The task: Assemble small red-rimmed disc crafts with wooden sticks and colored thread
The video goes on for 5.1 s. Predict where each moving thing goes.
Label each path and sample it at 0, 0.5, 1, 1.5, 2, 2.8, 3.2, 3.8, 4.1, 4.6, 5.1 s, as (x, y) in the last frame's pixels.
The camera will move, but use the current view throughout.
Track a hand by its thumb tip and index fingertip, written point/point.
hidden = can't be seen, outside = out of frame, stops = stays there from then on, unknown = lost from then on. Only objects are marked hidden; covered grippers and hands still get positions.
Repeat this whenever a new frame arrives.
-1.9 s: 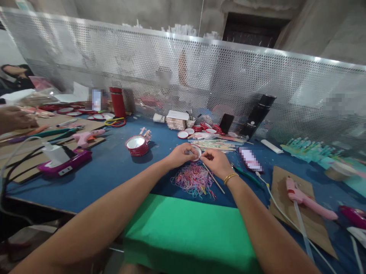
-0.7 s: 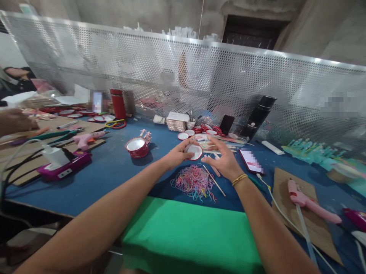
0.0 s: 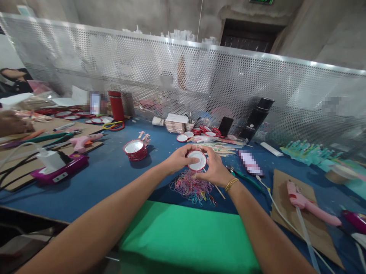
red-rimmed white disc: (197, 161) (196, 159) (195, 154) (194, 160) (188, 155) (189, 155) (189, 155) (191, 155) (195, 156) (193, 154) (193, 157)
left hand: (201, 161)/(199, 152) (200, 159)/(198, 151) (198, 152)/(194, 149) (200, 154)/(199, 150) (191, 147)/(191, 150) (189, 151)/(191, 144) (190, 151)/(194, 149) (191, 153)/(195, 155) (201, 161)/(200, 159) (194, 155)/(194, 157) (198, 155)/(196, 156)
right hand: (192, 178)/(199, 149) (193, 174)/(197, 149) (201, 156)/(203, 156) (201, 155)/(200, 153) (200, 167)/(198, 168) (206, 169)/(202, 169) (203, 178)/(201, 177) (201, 164)/(203, 166) (201, 157)/(203, 159) (202, 160)/(202, 164) (198, 161)/(195, 149)

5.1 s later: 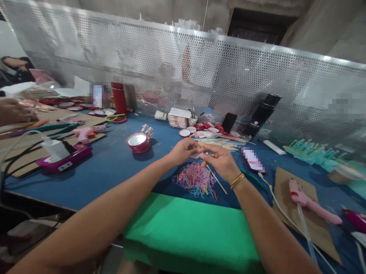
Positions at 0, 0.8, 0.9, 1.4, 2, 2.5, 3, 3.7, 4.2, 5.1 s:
red-rimmed white disc: (196, 151) (199, 149) (199, 147) (202, 153) (205, 153) (206, 152) (208, 152) (207, 149) (206, 147) (199, 150)
left hand: (201, 150)/(198, 150) (201, 147)/(202, 137) (200, 146)/(200, 135) (204, 151)/(204, 150) (205, 149)/(204, 152) (204, 151)/(203, 153) (209, 150)/(207, 152) (207, 147)/(205, 149) (205, 145)/(204, 146) (198, 143)/(194, 152)
right hand: (202, 155)/(198, 144) (197, 165)/(205, 136) (197, 165)/(205, 136) (196, 167)/(203, 138) (196, 169)/(203, 138) (198, 170)/(202, 139) (199, 168)/(202, 139) (199, 164)/(204, 139) (200, 161)/(203, 140) (205, 149)/(207, 151)

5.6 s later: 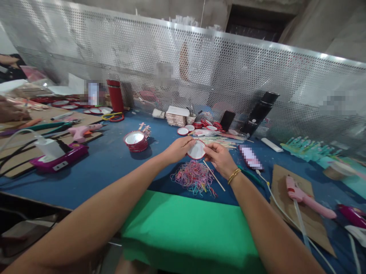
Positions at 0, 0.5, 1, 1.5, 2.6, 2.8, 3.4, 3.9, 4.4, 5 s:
red-rimmed white disc: (196, 149) (196, 150) (196, 149) (197, 150) (203, 146) (203, 146) (198, 145) (190, 139) stops
left hand: (197, 142)/(191, 149) (196, 141)/(194, 142) (196, 141)/(192, 142) (196, 141)/(194, 142) (200, 156)/(205, 142) (199, 156)/(205, 142) (197, 144)/(197, 142) (189, 140)/(189, 138) stops
right hand: (203, 148)/(204, 149) (203, 148)/(204, 146) (203, 148)/(204, 145) (203, 148)/(203, 145) (208, 147)/(209, 144) (208, 147)/(210, 144) (206, 145)/(205, 143) (194, 163)/(191, 164) (201, 164)/(196, 164) (202, 159)/(197, 159)

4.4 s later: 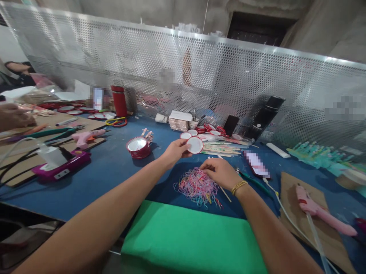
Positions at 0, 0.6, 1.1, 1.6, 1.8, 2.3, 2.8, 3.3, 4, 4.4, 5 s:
red-rimmed white disc: (194, 145) (195, 147) (195, 147) (195, 148) (195, 147) (196, 148) (196, 148) (199, 150) (202, 155) (203, 161) (203, 154)
left hand: (193, 146)/(193, 143) (193, 148)/(194, 146) (194, 148)/(195, 146) (194, 148)/(194, 146) (194, 148)/(194, 146) (194, 148)/(195, 146) (194, 148)/(194, 146) (197, 151)/(199, 149) (204, 162)/(202, 160) (202, 169)/(203, 165) (202, 158)/(201, 160)
right hand: (205, 171)/(200, 172) (207, 166)/(202, 166) (203, 173)/(201, 173) (207, 172)/(202, 174) (199, 171)/(196, 172) (203, 173)/(196, 172) (204, 171)/(201, 172) (204, 164)/(204, 166) (208, 160)/(208, 161) (211, 157)/(211, 158) (207, 160)/(207, 162)

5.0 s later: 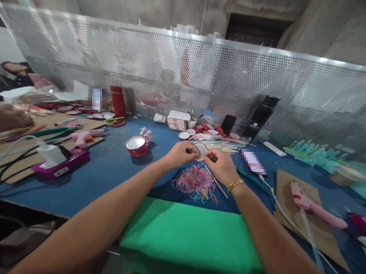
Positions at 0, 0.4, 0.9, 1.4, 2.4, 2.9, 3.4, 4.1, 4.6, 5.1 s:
red-rimmed white disc: (200, 151) (195, 146) (197, 149) (200, 152) (200, 152) (201, 152) (196, 149) (202, 152) (205, 158) (209, 157)
left hand: (199, 156)/(198, 158) (194, 150)/(193, 151) (196, 153)/(195, 154) (200, 156)/(198, 158) (202, 156)/(203, 153) (198, 156)/(198, 157) (193, 154)/(194, 155) (198, 151)/(197, 145) (205, 157)/(199, 155) (207, 157)/(206, 155)
right hand: (204, 158)/(204, 159) (201, 162)/(201, 165) (205, 156)/(204, 155) (204, 157)/(205, 160) (204, 155)/(207, 158) (200, 160)/(203, 163) (197, 166)/(189, 165) (198, 168)/(208, 142) (195, 175)/(203, 147) (197, 173)/(202, 148)

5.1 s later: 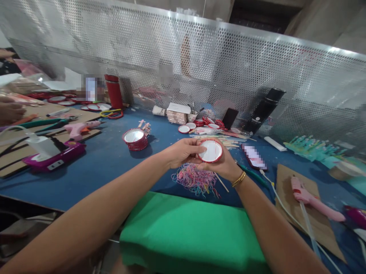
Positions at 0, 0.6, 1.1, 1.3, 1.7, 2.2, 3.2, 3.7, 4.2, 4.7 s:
red-rimmed white disc: (210, 151) (209, 150) (205, 152) (201, 148) (194, 139) (194, 140) (194, 141) (195, 141) (198, 143) (206, 151)
left hand: (208, 151)/(207, 149) (207, 149)/(201, 149) (203, 151)/(198, 149) (198, 147)/(193, 146) (192, 139)/(188, 139) (192, 139)/(188, 140) (193, 139)/(189, 139) (193, 140)/(189, 140) (195, 142)/(191, 142) (204, 150)/(199, 148)
right hand: (198, 168)/(203, 142) (198, 164)/(205, 141) (196, 168)/(203, 137) (201, 156)/(209, 133) (207, 161)/(203, 163) (206, 157)/(202, 159) (202, 157)/(205, 160) (203, 152)/(205, 143) (198, 163)/(206, 139) (194, 168)/(204, 139)

